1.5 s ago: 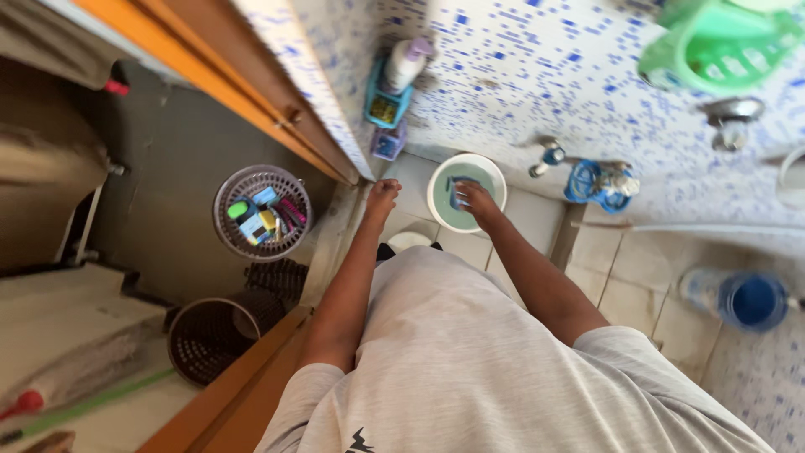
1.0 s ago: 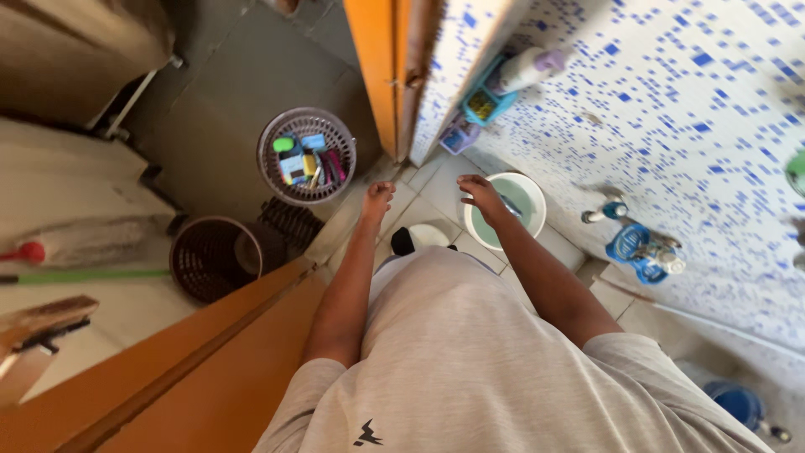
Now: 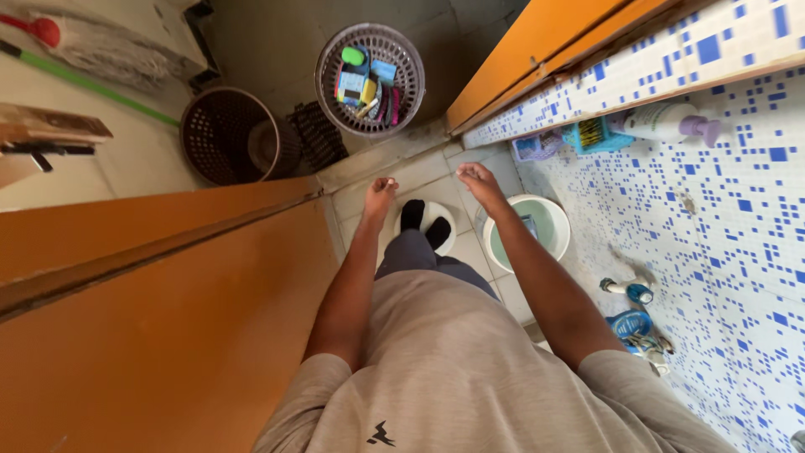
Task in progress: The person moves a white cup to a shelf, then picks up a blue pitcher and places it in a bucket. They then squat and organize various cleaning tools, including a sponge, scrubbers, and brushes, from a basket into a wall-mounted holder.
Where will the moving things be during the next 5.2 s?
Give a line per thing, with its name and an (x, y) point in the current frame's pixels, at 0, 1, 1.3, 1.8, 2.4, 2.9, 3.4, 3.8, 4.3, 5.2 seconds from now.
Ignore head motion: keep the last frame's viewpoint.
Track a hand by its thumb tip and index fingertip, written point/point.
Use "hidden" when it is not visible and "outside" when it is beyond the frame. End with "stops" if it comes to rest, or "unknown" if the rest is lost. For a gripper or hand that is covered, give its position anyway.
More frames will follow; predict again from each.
small cream-yellow brush: (367, 108) (367, 108) (367, 108) (368, 120) (370, 178) (482, 171) (666, 178) outside outside outside
left hand: (394, 173)/(396, 176) (367, 146)/(365, 144) (363, 146)/(361, 139) (363, 140)/(363, 131) (371, 179)/(363, 182) (473, 166)/(470, 162) (682, 157)/(673, 166) outside outside outside
right hand: (458, 171)/(458, 167) (402, 153)/(406, 144) (402, 161)/(406, 152) (437, 178)/(440, 169) (419, 191)/(423, 179) (509, 181)/(505, 194) (701, 195)/(664, 200) outside outside outside

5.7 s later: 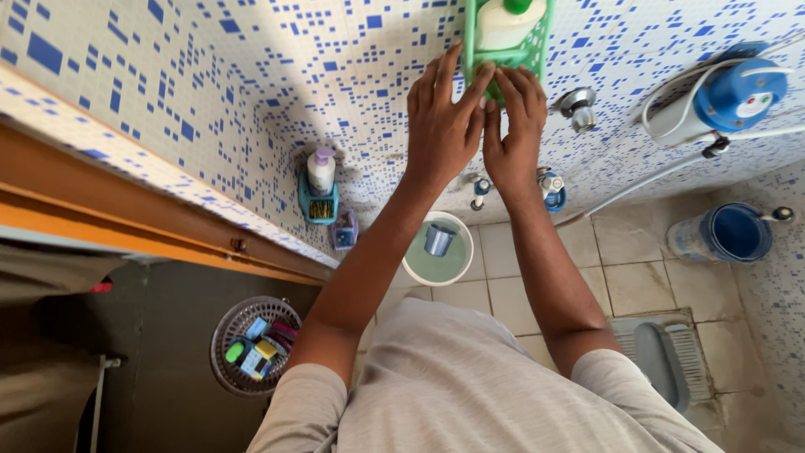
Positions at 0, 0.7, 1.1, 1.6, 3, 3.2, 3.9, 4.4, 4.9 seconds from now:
small cream-yellow brush: (487, 70) (467, 91) (467, 91) hidden hidden hidden hidden hidden hidden
left hand: (479, 100)/(487, 63) (378, 218)/(360, 190) (303, 283)/(283, 268) (276, 319)/(258, 310) (316, 418)/(304, 416) (311, 410)/(299, 407) (293, 383)/(284, 381) (281, 392)/(274, 391) (292, 399)/(285, 398)
right hand: (492, 103)/(498, 72) (412, 179)/(419, 158) (311, 245)/(298, 231) (290, 285)/(276, 273) (310, 381)/(300, 377) (301, 369)/(291, 364) (251, 360)/(242, 361) (238, 366)/(229, 368) (263, 392)/(256, 394)

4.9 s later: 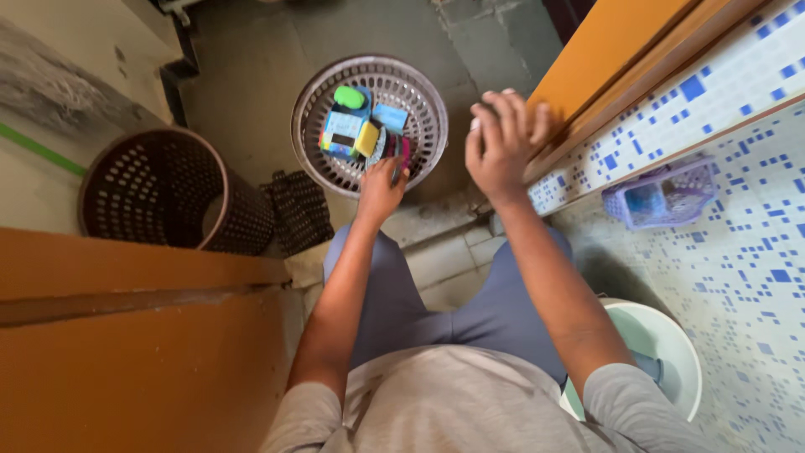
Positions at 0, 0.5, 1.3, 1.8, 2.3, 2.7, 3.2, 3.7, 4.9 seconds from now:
blue soap bar: (390, 117) (390, 117) (390, 117) (390, 117) (390, 117) (390, 117) (390, 117) (396, 128) (426, 148)
left hand: (405, 172)/(401, 159) (389, 183)/(396, 169) (397, 184)/(395, 181) (394, 173)/(388, 174) (399, 197)/(385, 189) (381, 199)/(370, 190) (351, 185)/(347, 178) (420, 153)/(407, 132) (422, 162)/(416, 145)
right hand: (477, 122)/(476, 109) (414, 196)/(411, 180) (409, 211)/(404, 192) (404, 211)/(394, 197) (418, 190)/(422, 161) (417, 187)/(420, 169) (399, 204)/(396, 187) (427, 199)/(426, 185) (457, 190)/(459, 176)

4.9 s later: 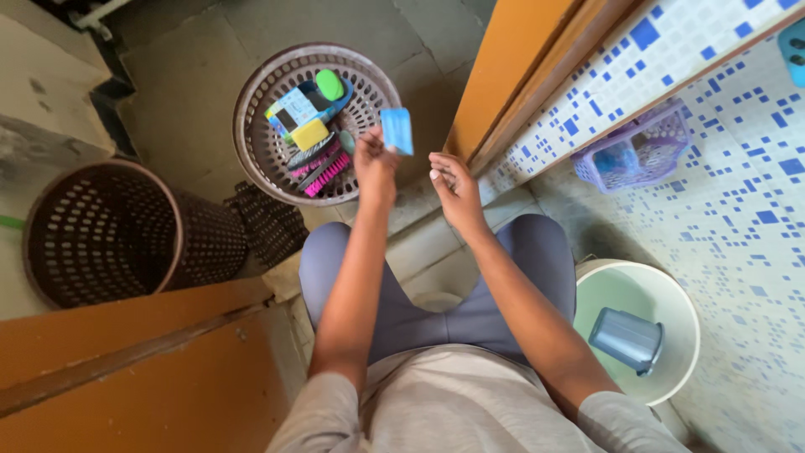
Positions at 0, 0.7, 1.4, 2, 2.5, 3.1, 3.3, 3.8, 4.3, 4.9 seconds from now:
round brown perforated basket: (318, 125) (318, 125) (318, 125) (318, 125) (318, 125) (318, 125) (318, 125) (318, 125) (318, 125) (326, 139)
blue soap bar: (396, 131) (640, 169) (766, 144) (733, 133) (705, 133) (693, 138) (698, 136) (701, 128) (662, 180) (662, 180)
left hand: (392, 148)/(381, 131) (541, 180)/(538, 161) (627, 149)/(620, 149) (626, 151)/(618, 153) (619, 154)/(612, 156) (619, 153)/(611, 157) (620, 153)/(611, 156) (625, 152)/(620, 154) (539, 172)/(541, 162) (404, 192)/(401, 179)
right hand: (432, 172)/(431, 157) (561, 179)/(560, 165) (694, 148)/(724, 138) (671, 138)/(694, 123) (662, 135)/(679, 127) (659, 138)/(670, 129) (659, 136)/(671, 129) (658, 151)/(656, 138) (555, 176)/(554, 160) (411, 201)/(402, 191)

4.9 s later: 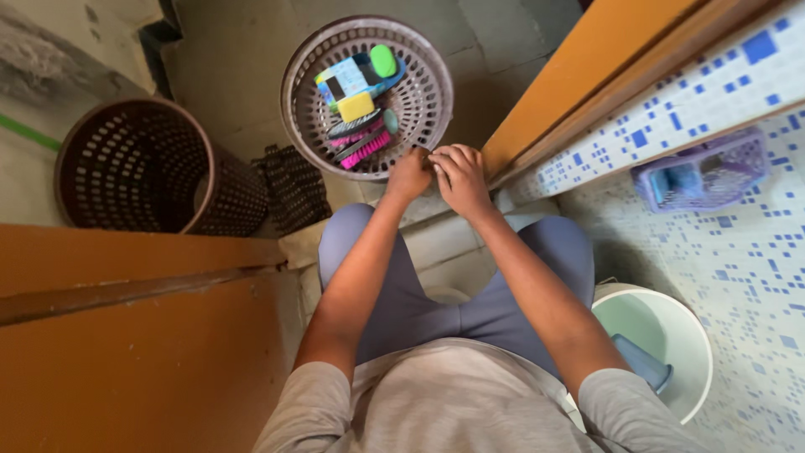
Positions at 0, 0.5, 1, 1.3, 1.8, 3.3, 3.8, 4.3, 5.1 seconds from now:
round brown perforated basket: (366, 98) (361, 98) (356, 54) stops
yellow sponge-like bar: (356, 107) (356, 107) (356, 107) (356, 107) (377, 91) (455, 138) (452, 140) (449, 140) (447, 134)
left hand: (430, 165)/(427, 153) (424, 169)/(419, 160) (401, 124)/(394, 120) (377, 113)/(368, 97) (375, 116)/(374, 107) (444, 153)/(443, 136) (442, 150)/(441, 136) (439, 150)/(438, 134) (432, 141)/(436, 129)
right hand: (439, 169)/(432, 157) (439, 178)/(428, 155) (438, 180)/(433, 151) (437, 176)/(432, 147) (432, 177)/(429, 144) (455, 153)/(456, 142) (460, 147)/(458, 139) (458, 146)/(456, 138) (455, 152)/(462, 133)

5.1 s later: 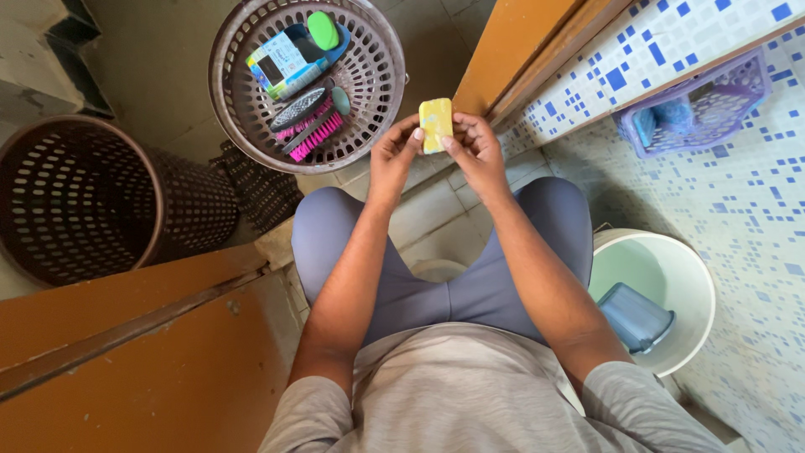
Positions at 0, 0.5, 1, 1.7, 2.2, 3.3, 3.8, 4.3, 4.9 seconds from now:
yellow sponge-like bar: (435, 125) (437, 124) (426, 121) (435, 124) (436, 129) (425, 136) (422, 142) (456, 147) (739, 89)
left hand: (420, 133)/(423, 118) (422, 136)/(423, 117) (428, 136)/(417, 110) (426, 136)/(421, 112) (419, 134)/(421, 123) (412, 133)/(415, 138) (406, 133)/(408, 130) (419, 139)/(425, 159) (620, 140)/(634, 128)
right hand: (446, 140)/(452, 119) (447, 138)/(452, 115) (442, 141)/(445, 116) (445, 136)/(448, 122) (449, 131)/(450, 117) (462, 130)/(431, 124) (415, 174)/(425, 130) (452, 148)/(464, 136) (740, 105)/(770, 97)

